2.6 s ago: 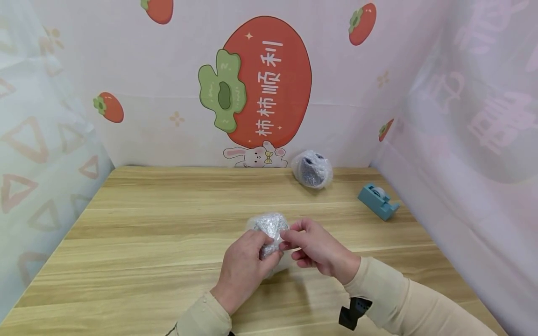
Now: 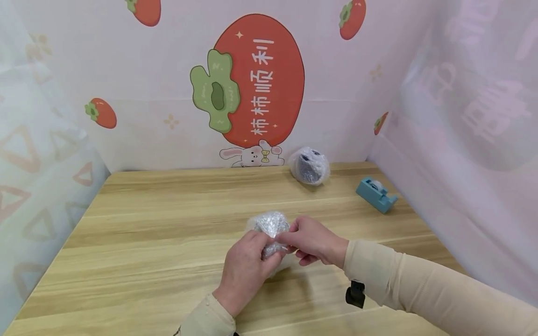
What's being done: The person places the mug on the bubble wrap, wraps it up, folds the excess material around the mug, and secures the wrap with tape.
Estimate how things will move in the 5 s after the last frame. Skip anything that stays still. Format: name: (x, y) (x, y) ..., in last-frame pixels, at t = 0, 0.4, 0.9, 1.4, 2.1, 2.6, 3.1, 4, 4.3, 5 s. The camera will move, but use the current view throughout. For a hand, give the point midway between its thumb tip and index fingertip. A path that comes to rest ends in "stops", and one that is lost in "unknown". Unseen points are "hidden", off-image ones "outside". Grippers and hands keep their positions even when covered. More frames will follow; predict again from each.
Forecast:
left hand: (273, 252) (273, 249) (274, 251) (273, 251) (272, 251) (275, 251) (276, 241) stops
right hand: (279, 245) (279, 242) (281, 245) (285, 231) (273, 222) (275, 222) (275, 222) (272, 238) stops

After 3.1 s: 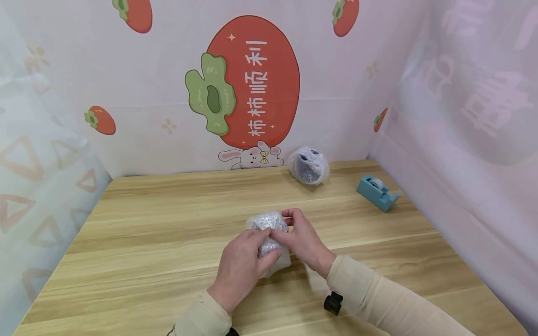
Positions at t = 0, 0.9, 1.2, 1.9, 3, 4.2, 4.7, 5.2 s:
bubble-wrapped white mug: (268, 240) (270, 240) (270, 240) (270, 240) (267, 239) (266, 235) (260, 208) (263, 188)
left hand: (271, 243) (270, 244) (271, 245) (272, 242) (272, 242) (263, 245) (257, 258) (255, 264)
right hand: (272, 223) (268, 240) (271, 241) (270, 241) (269, 239) (260, 245) (258, 214) (262, 192)

